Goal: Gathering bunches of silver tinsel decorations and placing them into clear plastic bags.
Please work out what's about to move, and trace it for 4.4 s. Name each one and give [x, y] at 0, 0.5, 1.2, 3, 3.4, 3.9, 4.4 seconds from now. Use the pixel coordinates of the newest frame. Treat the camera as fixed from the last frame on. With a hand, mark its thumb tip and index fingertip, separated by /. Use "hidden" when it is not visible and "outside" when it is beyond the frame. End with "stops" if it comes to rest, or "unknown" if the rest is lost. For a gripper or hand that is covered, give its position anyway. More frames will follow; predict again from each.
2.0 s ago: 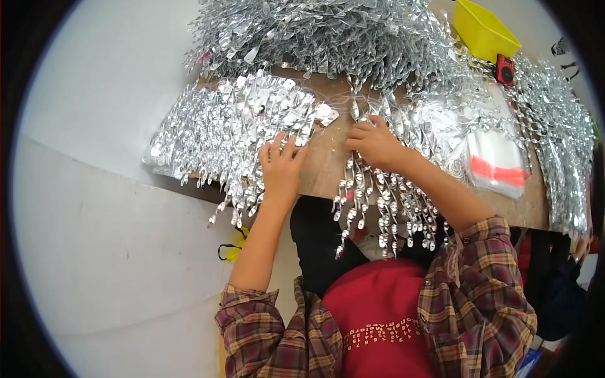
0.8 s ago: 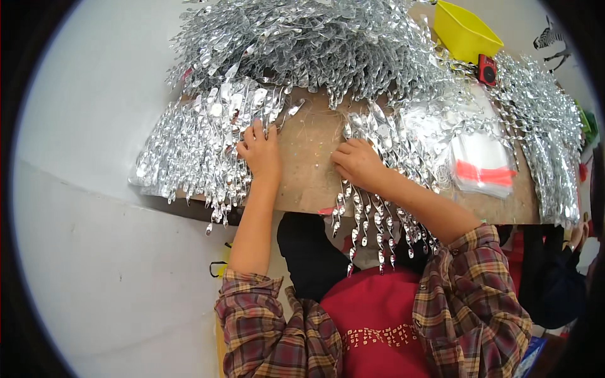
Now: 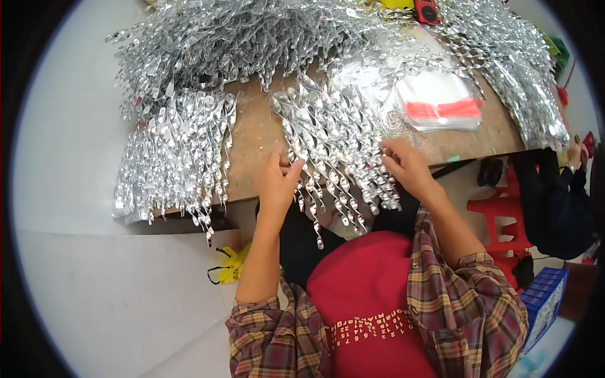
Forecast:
bunch of silver spiral tinsel: [336, 146] [323, 153] [325, 157] [321, 152] [302, 153] [293, 159] [296, 158]
left hand: [301, 164]/[284, 151] [301, 195]/[289, 179] [290, 185]/[304, 186] [297, 183]/[309, 187] [292, 186]/[305, 185] [290, 196]/[282, 197] [282, 159]/[266, 151]
right hand: [386, 159]/[384, 145] [370, 164]/[369, 149] [344, 254]/[330, 234] [357, 152]/[359, 133] [326, 169]/[327, 139] [319, 169]/[316, 140] [309, 158]/[309, 129]

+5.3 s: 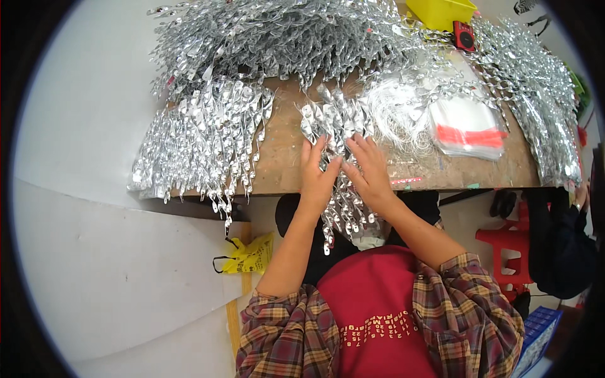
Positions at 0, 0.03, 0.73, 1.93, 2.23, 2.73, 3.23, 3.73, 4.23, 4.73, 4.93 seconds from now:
left hand: [339, 161]/[328, 137] [339, 160]/[327, 138] [338, 170]/[329, 145] [332, 169]/[313, 142] [343, 176]/[316, 141] [344, 171]/[316, 142] [343, 173]/[319, 143] [341, 177]/[319, 144] [339, 174]/[315, 142] [334, 172]/[310, 145] [332, 169]/[311, 143]
right hand: [347, 166]/[353, 139] [345, 168]/[350, 141] [317, 84]/[318, 87] [315, 86]/[312, 98] [345, 91]/[341, 100] [337, 117]/[332, 114] [351, 107]/[345, 102] [320, 85]/[314, 89] [313, 88]/[310, 98] [324, 82]/[319, 93] [337, 92]/[332, 97]

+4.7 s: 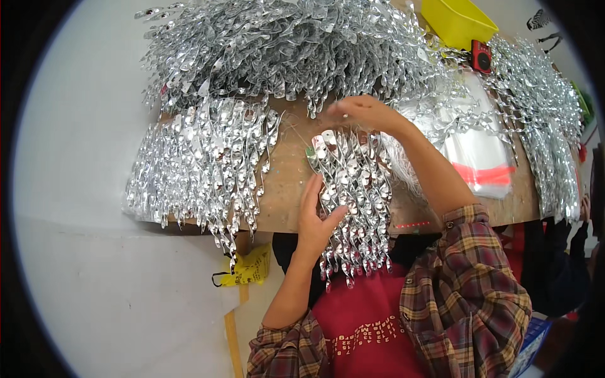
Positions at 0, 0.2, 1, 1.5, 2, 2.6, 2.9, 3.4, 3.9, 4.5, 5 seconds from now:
clear plastic bag with red strip: hidden hidden hidden hidden hidden hidden hidden hidden hidden [488, 128] [438, 172]
left hand: [342, 208]/[318, 177] [340, 205]/[319, 174] [342, 182]/[325, 163] [335, 188]/[325, 168] [304, 269]/[302, 256] [320, 293]/[322, 283] [326, 195]/[303, 170] [340, 199]/[323, 171] [325, 194]/[315, 173] [306, 204]/[298, 183] [418, 249]/[419, 216]
right hand: [338, 109]/[330, 118] [351, 120]/[344, 123] [349, 207]/[353, 180] [380, 190]/[378, 167] [405, 255]/[403, 253] [403, 253]/[400, 246] [381, 198]/[385, 174] [357, 195]/[358, 171] [480, 155]/[485, 150] [507, 133]/[508, 133] [431, 232]/[432, 228]

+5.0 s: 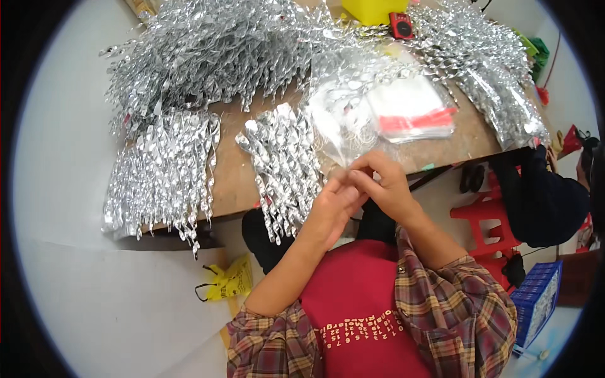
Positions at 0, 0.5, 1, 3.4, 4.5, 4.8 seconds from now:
clear plastic bag with red strip: [348, 118] [344, 137] [335, 148] [496, 111] [486, 237] [391, 242]
left hand: [352, 191]/[351, 167] [336, 184]/[341, 177] [328, 195]/[324, 201] [437, 84]/[417, 82] [470, 219]/[459, 212] [335, 252]/[328, 248]
right hand: [360, 172]/[360, 169] [361, 178]/[359, 171] [343, 179]/[343, 172] unknown

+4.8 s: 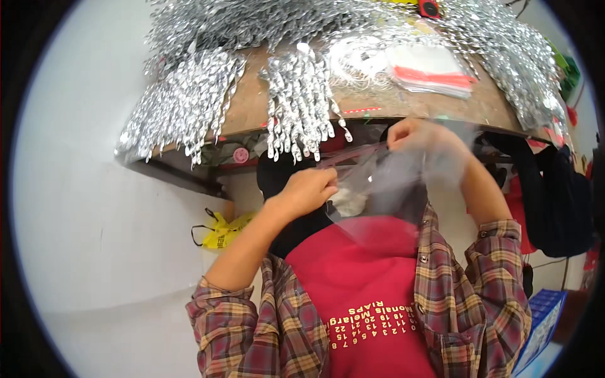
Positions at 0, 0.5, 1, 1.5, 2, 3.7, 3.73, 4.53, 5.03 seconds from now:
bunch of silver spiral tinsel: [301, 102] [301, 102] [301, 102] [301, 102] [301, 102] [301, 102] [301, 102] [301, 103] [265, 18]
clear plastic bag with red strip: [397, 189] [354, 199] [344, 205] [326, 210] [324, 194] [318, 153] [316, 154] [319, 157] [293, 74]
left hand: [334, 190]/[328, 185] [295, 192]/[293, 188] [297, 190]/[295, 186] [267, 184]/[269, 180] [266, 143]/[266, 144] [265, 92]/[265, 96] [264, 92]/[264, 95] [284, 92]/[283, 94] [220, 29]/[232, 21]
right hand: [394, 151]/[395, 151] [357, 164]/[360, 158] [360, 163]/[360, 160] [343, 153]/[343, 150] [341, 122]/[342, 122] [329, 72]/[336, 75] [329, 72]/[336, 75] [314, 82]/[330, 84] [329, 1]/[332, 4]

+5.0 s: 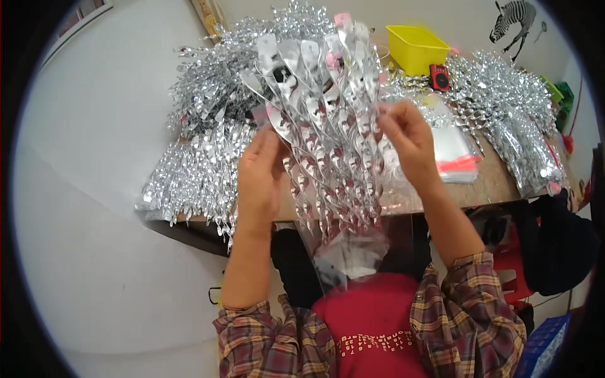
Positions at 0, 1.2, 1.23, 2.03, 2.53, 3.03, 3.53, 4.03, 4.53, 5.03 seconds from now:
bunch of silver spiral tinsel: [323, 132] [322, 130] [321, 131] [311, 124] [305, 160] [312, 170] [313, 171] [312, 172] [312, 172] [317, 169]
clear plastic bag with red strip: [345, 194] [321, 114] [320, 115] [314, 111] [324, 168] [327, 181] [327, 183] [328, 184] [327, 182] [332, 180]
left hand: [276, 131]/[285, 119] [251, 85]/[265, 79] [252, 85]/[266, 81] [249, 52]/[262, 54] [381, 180]/[385, 173] [336, 241]/[340, 242] [348, 260]/[349, 262] [347, 239]/[348, 228] [339, 238]/[345, 223] [338, 235]/[343, 232]
right hand: [382, 118]/[383, 121] [382, 83]/[386, 88] [380, 81]/[384, 86] [386, 88]/[389, 95] [323, 238]/[316, 241] [363, 240]/[362, 236] [365, 250]/[360, 241] [381, 215]/[374, 213] [384, 191]/[381, 188] [377, 227]/[374, 221]

